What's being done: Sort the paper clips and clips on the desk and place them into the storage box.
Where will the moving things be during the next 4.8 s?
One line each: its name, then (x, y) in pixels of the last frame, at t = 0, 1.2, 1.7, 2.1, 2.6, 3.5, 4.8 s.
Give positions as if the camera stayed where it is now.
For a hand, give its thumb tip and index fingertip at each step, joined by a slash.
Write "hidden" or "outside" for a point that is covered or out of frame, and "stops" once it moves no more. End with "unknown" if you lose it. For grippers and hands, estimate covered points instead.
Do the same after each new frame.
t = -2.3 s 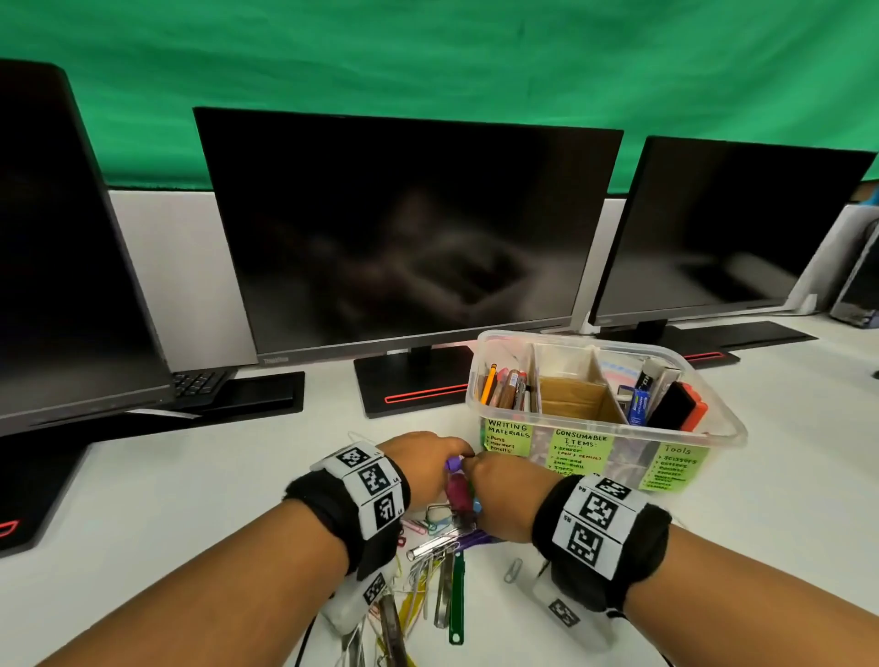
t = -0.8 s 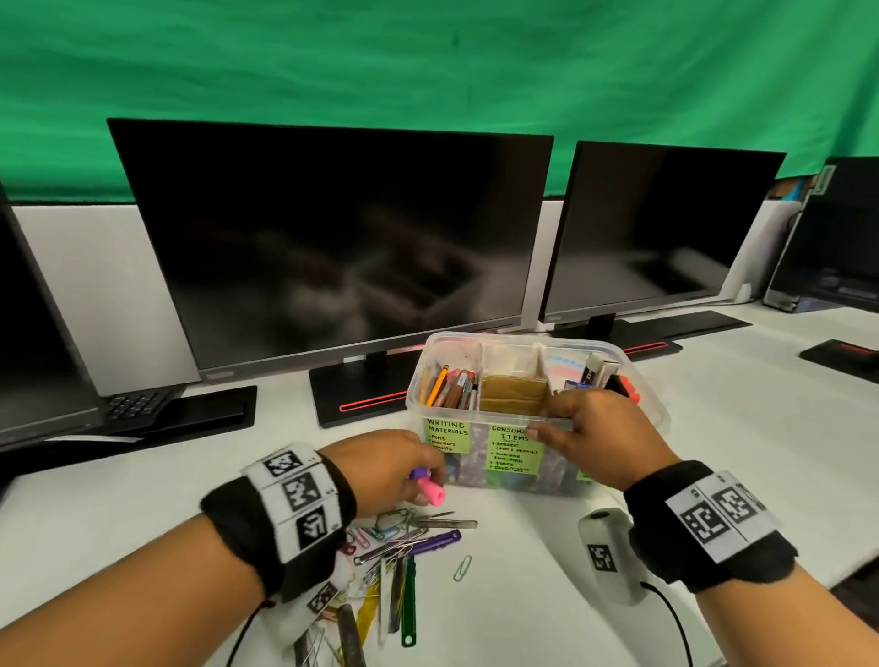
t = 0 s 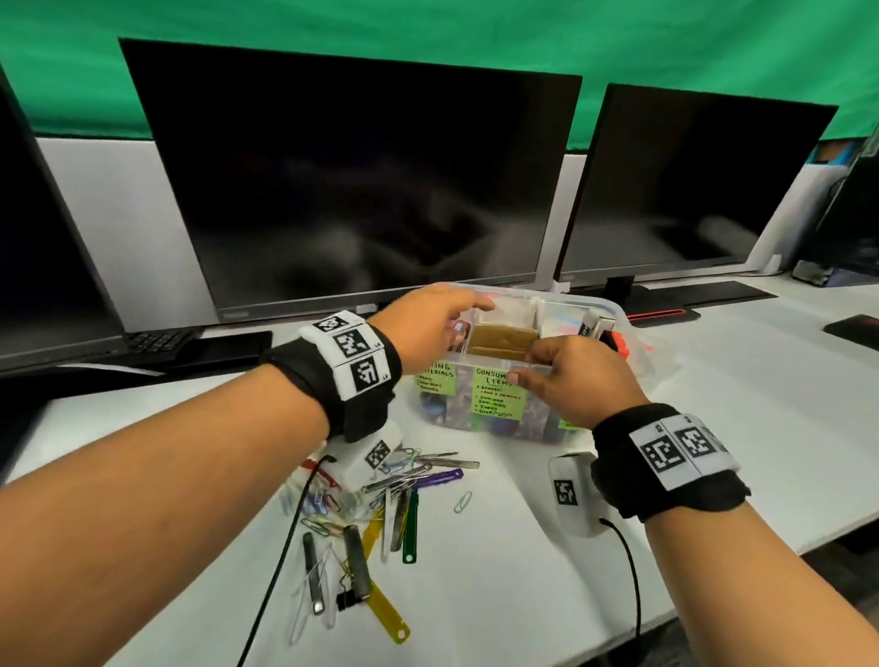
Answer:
left hand: (458, 330)/(493, 303) (364, 433)/(364, 419) (369, 467)/(371, 448) (361, 421)/(361, 412) (387, 368)/(390, 372) (371, 360)/(393, 351) (374, 527)/(397, 493)
right hand: (505, 369)/(517, 370) (396, 429)/(407, 418) (383, 454)/(401, 442) (390, 419)/(398, 413) (500, 341)/(505, 318) (528, 367)/(543, 375) (435, 487)/(431, 449)

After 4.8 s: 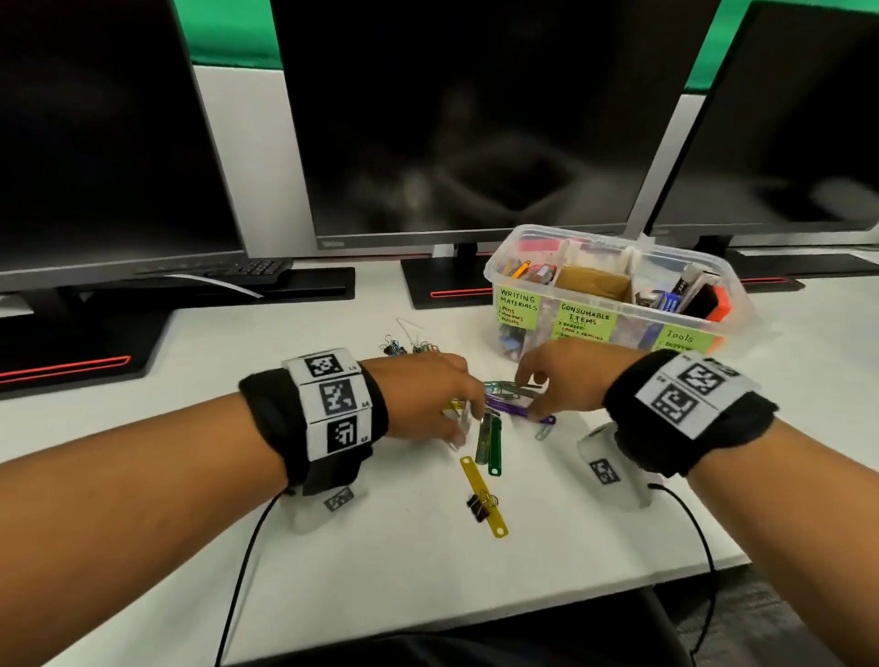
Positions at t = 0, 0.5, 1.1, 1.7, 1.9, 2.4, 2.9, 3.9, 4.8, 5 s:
purple paper fastener: (514, 408) (494, 409) (491, 360) (482, 347) (491, 346) (490, 338) (476, 361) (538, 372) (489, 380) (489, 382)
yellow paper fastener: (483, 496) (476, 487) (449, 392) (452, 407) (452, 407) (452, 407) (451, 409) (538, 380) (477, 400) (478, 405)
bunch of silver fasteners and large clips: hidden hidden hidden hidden hidden hidden hidden hidden (448, 382) (437, 360)
left hand: (467, 438)/(486, 414) (476, 484)/(488, 472) (441, 364)/(458, 370) (455, 349)/(467, 332) (454, 341)/(464, 311) (418, 348)/(439, 345) (412, 358)/(451, 344) (493, 404)/(460, 397) (446, 381)/(442, 390) (422, 366)/(434, 374)
right hand: (521, 414)/(516, 381) (487, 408)/(498, 394) (506, 370)/(495, 367) (484, 361)/(480, 359) (482, 351)/(468, 343) (476, 351)/(479, 359) (460, 393)/(465, 384) (544, 401)/(555, 410) (497, 420)/(509, 399) (499, 415)/(507, 399)

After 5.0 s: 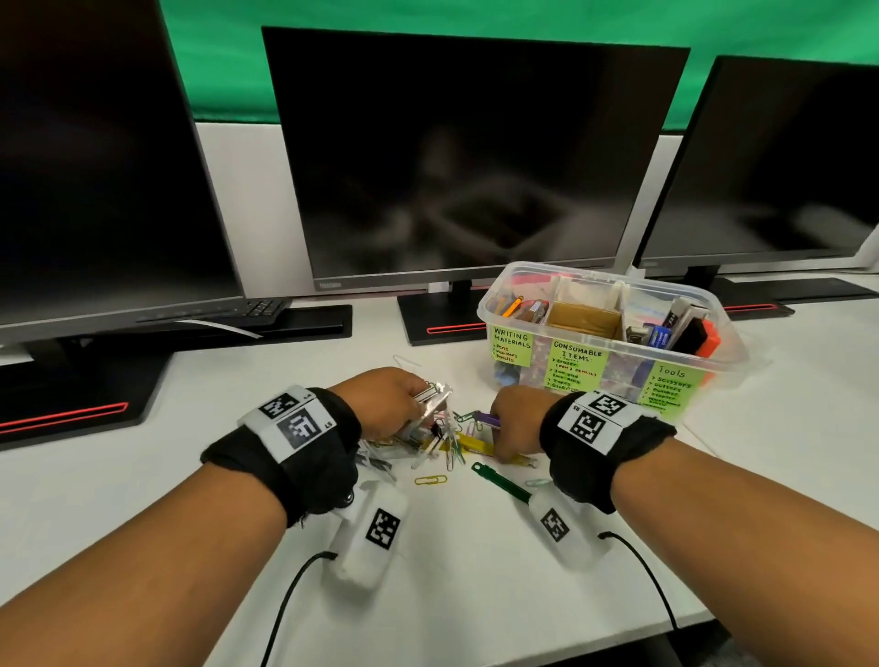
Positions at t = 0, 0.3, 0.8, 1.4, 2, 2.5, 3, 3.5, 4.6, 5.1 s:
purple paper fastener: (486, 418) (492, 376) (477, 361) (462, 369) (474, 344) (483, 333) (480, 340) (474, 357) (579, 225) (618, 204)
yellow paper fastener: (475, 444) (489, 385) (470, 380) (447, 357) (465, 326) (465, 329) (465, 332) (465, 335) (578, 200) (628, 191)
bunch of silver fasteners and large clips: (433, 400) (413, 380) (411, 358) (386, 362) (386, 331) (394, 329) (374, 336) (405, 332) (455, 264) (574, 197)
small black binder clip: hidden hidden hidden hidden (443, 365) (444, 355) (446, 346) (442, 367) (464, 396) (464, 396)
large white paper clip: hidden hidden hidden hidden (417, 346) (442, 327) (443, 325) hidden (536, 276) (600, 266)
left hand: (418, 408)/(431, 414) (407, 380)/(425, 376) (407, 356)/(438, 348) (381, 316)/(407, 332) (387, 311)/(403, 308) (411, 331)/(415, 321) (380, 349)/(387, 320) (442, 330)/(438, 337) (474, 283)/(478, 290) (601, 196)/(579, 234)
right hand: (497, 454)/(505, 437) (494, 405)/(494, 403) (453, 400)/(455, 389) (424, 410)/(444, 410) (437, 378)/(458, 378) (435, 356)/(459, 357) (440, 351)/(453, 365) (432, 381)/(457, 386) (550, 244)/(559, 266) (614, 235)/(620, 225)

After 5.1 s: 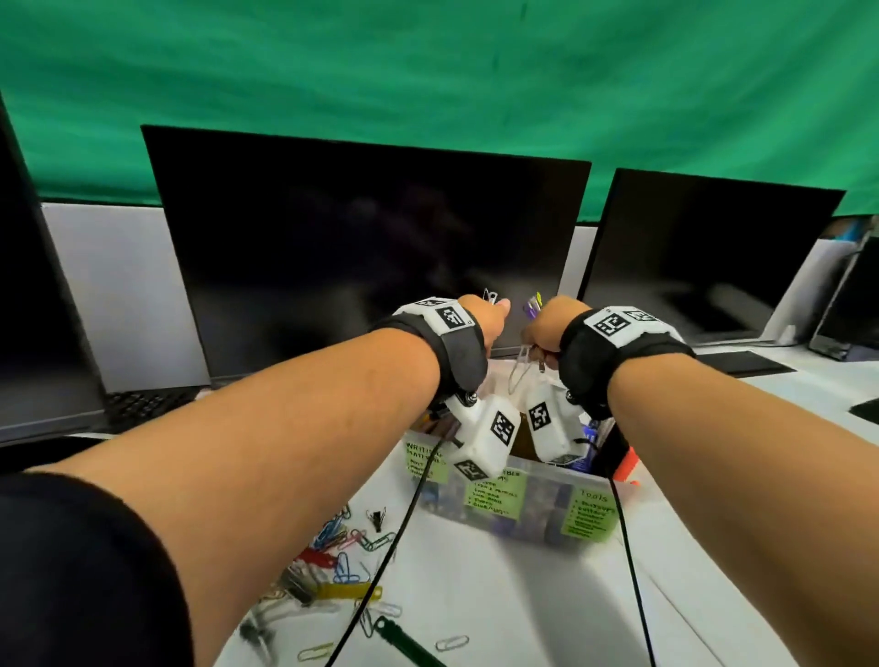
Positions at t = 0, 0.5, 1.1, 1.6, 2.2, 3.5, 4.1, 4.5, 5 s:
green paper fastener: (408, 644) (408, 644) (408, 644) (410, 637) (378, 528) hidden hidden hidden hidden
bunch of metal fasteners and white clips: hidden hidden hidden hidden hidden (271, 532) (291, 537) (303, 540) (231, 514)
left hand: (515, 299)/(499, 332) (502, 309)/(514, 344) (328, 555)/(326, 546) (345, 581)/(359, 553) (337, 532)/(345, 527) (265, 547)/(259, 550) (289, 587)/(299, 530) (302, 545)/(297, 535) (224, 512)/(238, 499)
right hand: (532, 336)/(535, 329) (530, 364)/(531, 374) (390, 600)/(416, 588) (394, 651)/(412, 614) (367, 555)/(379, 539) (322, 457)/(332, 449) (315, 504)/(328, 490) (339, 500)/(351, 500) (318, 482)/(331, 489)

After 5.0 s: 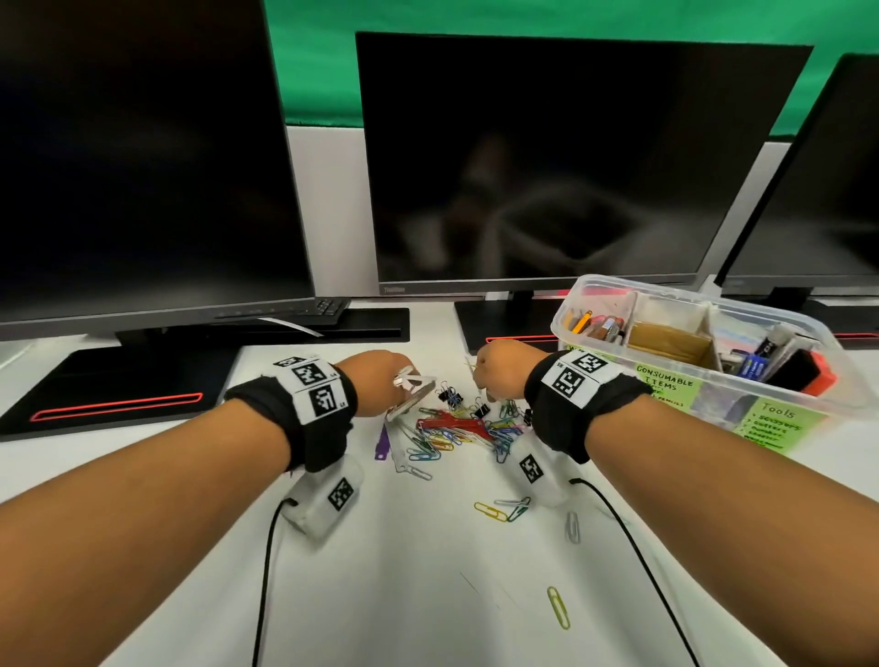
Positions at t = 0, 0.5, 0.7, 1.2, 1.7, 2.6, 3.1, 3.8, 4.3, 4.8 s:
yellow paper fastener: hidden (468, 365) (468, 375) (451, 399) (432, 392) (400, 381) (578, 260) (663, 265) hidden hidden
bunch of metal fasteners and white clips: (411, 392) (376, 397) (368, 407) (370, 426) (404, 431) (377, 444) hidden hidden (430, 338) (614, 218)
purple paper fastener: (383, 440) (383, 440) (383, 440) (383, 440) (383, 440) (383, 440) (381, 434) (397, 421) (433, 363) (639, 237)
red paper fastener: (450, 422) (450, 422) (450, 422) (434, 414) (417, 381) (397, 377) (566, 253) hidden hidden hidden
left hand: (409, 388)/(413, 382) (363, 400)/(391, 409) (363, 400)/(388, 407) (365, 413)/(378, 422) (401, 459)/(389, 438) (364, 400)/(355, 394) (388, 431)/(369, 403) (380, 416)/(367, 403) (443, 355)/(420, 373) (620, 235)/(618, 252)
right hand: (479, 376)/(485, 386) (475, 364)/(463, 372) (444, 400)/(470, 394) (456, 419)/(463, 407) (410, 409)/(431, 395) (412, 397)/(419, 394) (560, 289)/(570, 304) (665, 315)/(684, 290) (632, 288)/(655, 287) (661, 390)/(660, 370)

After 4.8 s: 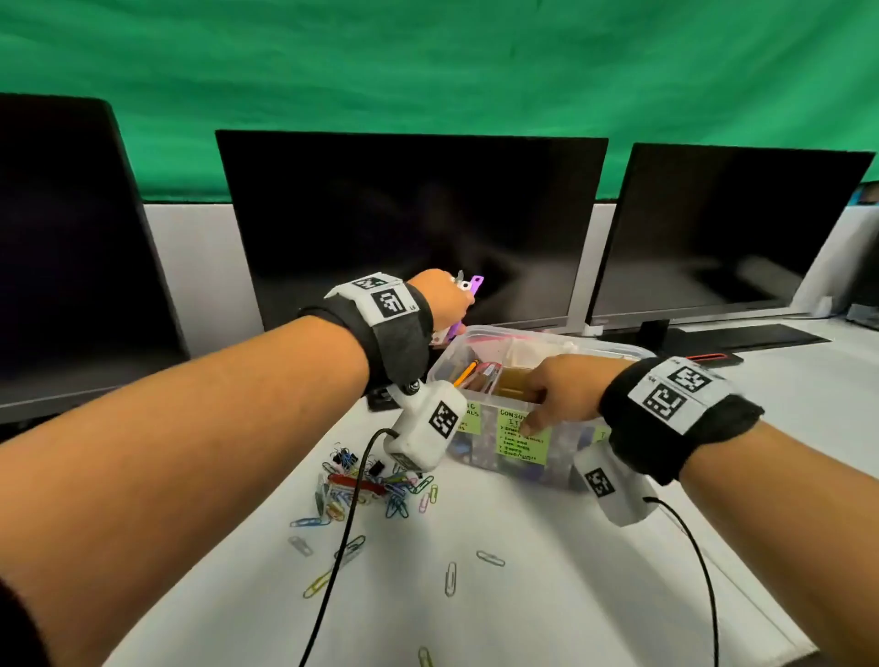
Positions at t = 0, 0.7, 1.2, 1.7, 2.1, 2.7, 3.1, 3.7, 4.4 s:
clear plastic storage box: (536, 406) (577, 396) (569, 405) (532, 417) (505, 416) (509, 423) (509, 426) (551, 412) (535, 431)
purple paper fastener: (467, 300) (529, 360) hidden hidden hidden hidden hidden hidden hidden
red paper fastener: (356, 483) (356, 483) (356, 483) (356, 483) (369, 483) (381, 461) (386, 345) (524, 327) hidden
left hand: (470, 294)/(464, 310) (506, 375)/(510, 353) (522, 347)/(538, 340) (377, 409)/(393, 385) (353, 497)/(366, 472) (369, 464)/(373, 455) (385, 359)/(394, 361) (510, 340)/(516, 338) (358, 417)/(360, 423)
right hand: (519, 429)/(522, 410) (527, 422)/(524, 421) (528, 422)/(524, 421) (491, 416)/(496, 403) (464, 409)/(468, 382) (472, 403)/(465, 386) (471, 410)/(463, 401) (495, 422)/(501, 427) (495, 427)/(482, 403)

